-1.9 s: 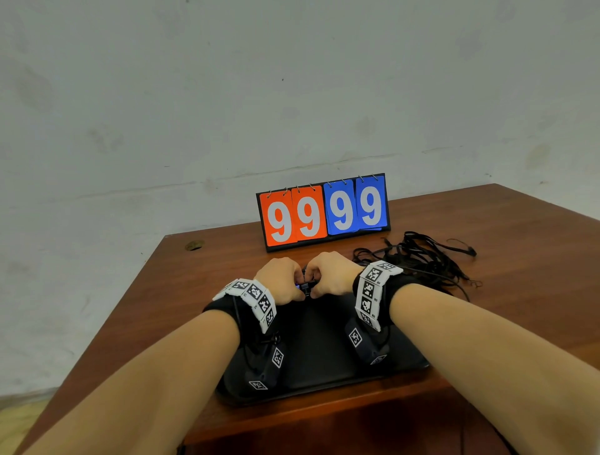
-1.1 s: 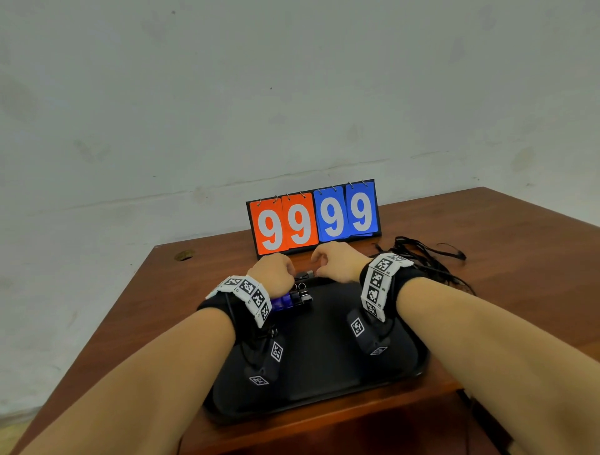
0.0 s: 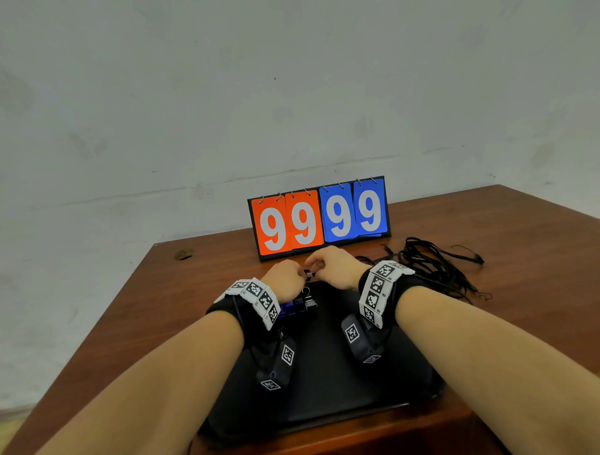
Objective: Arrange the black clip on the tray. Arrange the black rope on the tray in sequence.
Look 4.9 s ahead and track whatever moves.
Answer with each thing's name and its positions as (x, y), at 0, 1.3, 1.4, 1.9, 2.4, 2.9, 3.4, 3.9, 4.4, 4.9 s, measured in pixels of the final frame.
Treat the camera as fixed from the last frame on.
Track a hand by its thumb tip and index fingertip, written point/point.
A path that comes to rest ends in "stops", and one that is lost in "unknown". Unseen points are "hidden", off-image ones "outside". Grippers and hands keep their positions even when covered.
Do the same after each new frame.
black clip: (308, 275) (328, 295) (326, 296) (317, 298) (317, 298) (312, 301) (317, 305) stops
left hand: (301, 274)/(302, 282) (310, 307)/(307, 287) (310, 307)/(307, 290) (308, 306)/(308, 293) (260, 308)/(260, 295) (251, 317)/(257, 305) (261, 304)/(267, 291) (394, 307)/(396, 297) (440, 314)/(441, 305) (451, 301)/(450, 293)
right hand: (319, 272)/(307, 261) (328, 308)/(324, 289) (326, 310)/(324, 289) (320, 309)/(315, 290) (315, 307)/(311, 288) (311, 306)/(303, 294) (319, 298)/(315, 282) (466, 306)/(454, 284) (520, 317)/(509, 299) (481, 311)/(472, 296)

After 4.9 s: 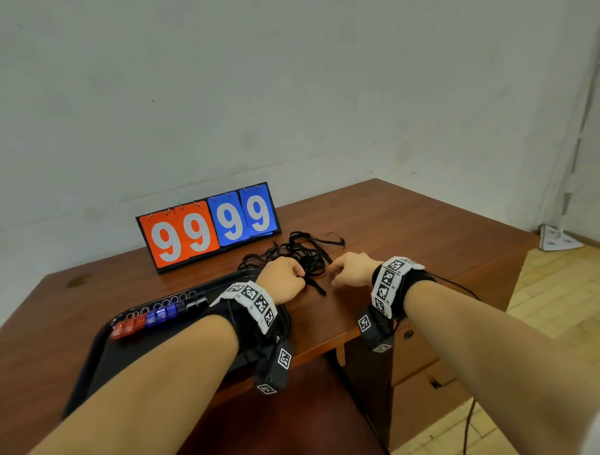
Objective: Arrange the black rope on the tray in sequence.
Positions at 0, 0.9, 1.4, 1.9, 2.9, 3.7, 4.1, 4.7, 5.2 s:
black rope: (314, 281) (343, 260) (331, 240) (293, 226) (191, 266) (154, 334) (177, 356) (179, 360) (188, 359)
left hand: (301, 278)/(304, 272) (350, 261)/(352, 272) (311, 209)/(323, 211) (237, 213)/(253, 207) (68, 286)/(90, 269) (19, 365)/(11, 377) (58, 380)/(58, 383) (58, 389)/(61, 393) (103, 344)/(102, 333)
right hand: (330, 282)/(329, 272) (353, 253)/(347, 255) (327, 236)/(320, 213) (325, 239)/(320, 244) (294, 243)/(288, 246) (271, 292)/(269, 293) (281, 302)/(279, 305) (290, 307)/(284, 301) (307, 296)/(296, 292)

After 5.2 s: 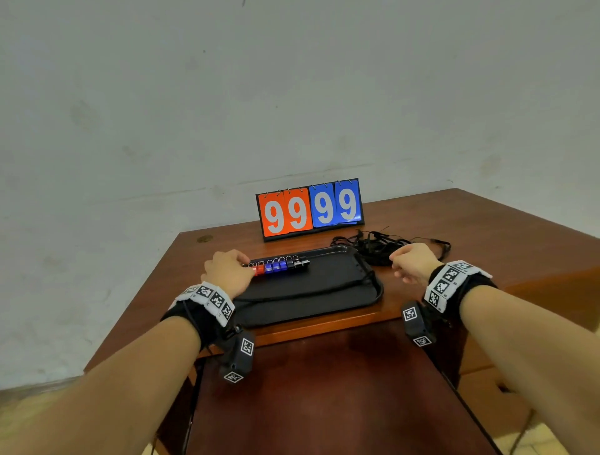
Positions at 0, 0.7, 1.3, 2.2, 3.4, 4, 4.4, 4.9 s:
black rope: hidden (438, 253) (431, 261) (449, 244) (434, 225) (311, 228) (288, 256) (300, 279)
left hand: (253, 270)/(251, 263) (387, 249)/(391, 246) (411, 239)/(416, 237) (422, 228)/(425, 220) (391, 194)/(395, 195) (251, 233)/(253, 232) (206, 269)/(212, 267) (219, 283)/(224, 285)
right hand: (400, 266)/(391, 262) (472, 253)/(464, 247) (443, 245)/(452, 241) (455, 221)/(451, 221) (423, 199)/(418, 197) (369, 221)/(364, 221) (365, 245)/(359, 247) (372, 261)/(368, 263)

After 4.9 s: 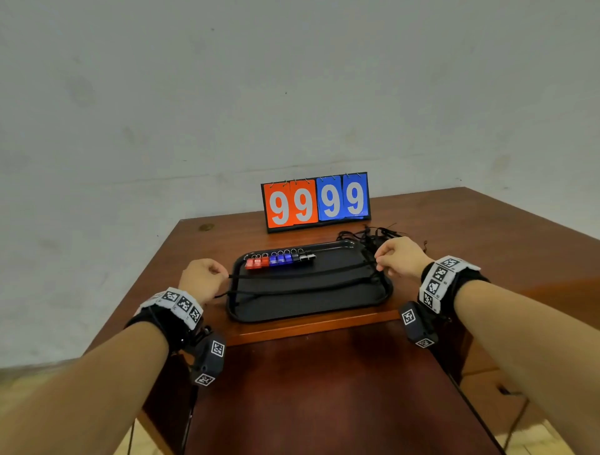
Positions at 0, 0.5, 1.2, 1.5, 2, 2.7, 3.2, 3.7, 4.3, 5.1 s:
black rope: (305, 274) (305, 284) stops
black rope: hidden hidden hidden hidden hidden (426, 248) (429, 244) (449, 240) (456, 229) (429, 204)
left hand: (222, 275)/(227, 277) (228, 285)/(233, 285) (223, 288)/(231, 289) (223, 281)/(232, 282) (308, 253)/(319, 252) (417, 253)/(421, 252) (429, 260)/(429, 262) (445, 241)/(448, 243) (464, 212)/(469, 202) (389, 186)/(391, 188)
right hand: (381, 259)/(377, 261) (377, 267)/(374, 268) (376, 267)/(372, 270) (382, 258)/(377, 261) (436, 253)/(428, 255) (448, 266)/(443, 255) (450, 263)/(443, 256) (452, 256)/(445, 250) (465, 231)/(453, 218) (456, 209)/(445, 207)

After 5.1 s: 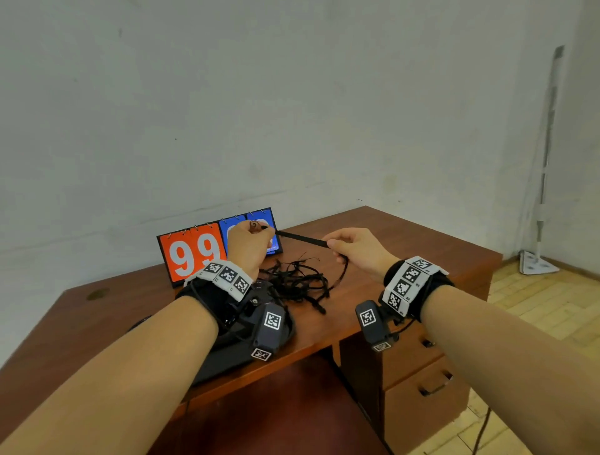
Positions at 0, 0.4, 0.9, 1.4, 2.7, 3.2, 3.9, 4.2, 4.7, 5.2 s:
black rope: (307, 240) (279, 249) (203, 296) (199, 321) (212, 339) (212, 341) (212, 343) (225, 338) (225, 338) hidden
left hand: (269, 229)/(271, 231) (217, 244)/(218, 244) (108, 314)/(107, 314) (90, 351)/(94, 348) (106, 369)/(116, 370) (145, 367)/(145, 354) (133, 374)/(134, 376) (141, 372)/(142, 359) (215, 322)/(216, 315) (280, 293)/(283, 289)
right hand: (331, 242)/(323, 241) (321, 248)/(314, 249) (283, 281)/(277, 284) (275, 297)/(272, 298) (280, 306)/(278, 308) (254, 331)/(249, 317) (270, 325)/(264, 323) (269, 327)/(261, 316) (305, 297)/(299, 287) (328, 281)/(324, 272)

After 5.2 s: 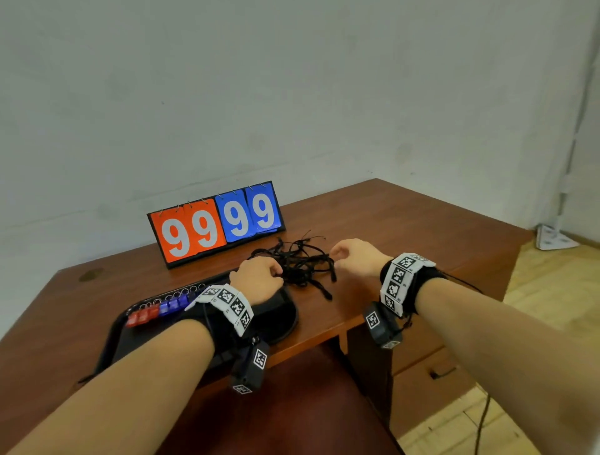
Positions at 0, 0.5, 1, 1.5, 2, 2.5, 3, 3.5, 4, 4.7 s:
black rope: (319, 258) (316, 258) (313, 237) (311, 214) (316, 211) (334, 207) (361, 262) (326, 284) (322, 275) (273, 281)
left hand: (282, 278)/(285, 273) (294, 268)/(297, 261) (295, 268)/(297, 263) (295, 250)/(301, 244) (313, 228)/(314, 227) (263, 241)/(264, 252) (279, 242)/(280, 247) (301, 247)/(307, 251) (276, 253)/(286, 249) (240, 255)/(252, 259)
right hand: (335, 264)/(331, 253) (318, 256)/(315, 253) (323, 237)/(317, 238) (328, 209)/(316, 207) (326, 209)/(313, 206) (377, 208)/(364, 199) (386, 236)/(373, 231) (308, 259)/(300, 243) (298, 252)/(292, 259) (259, 255)/(253, 258)

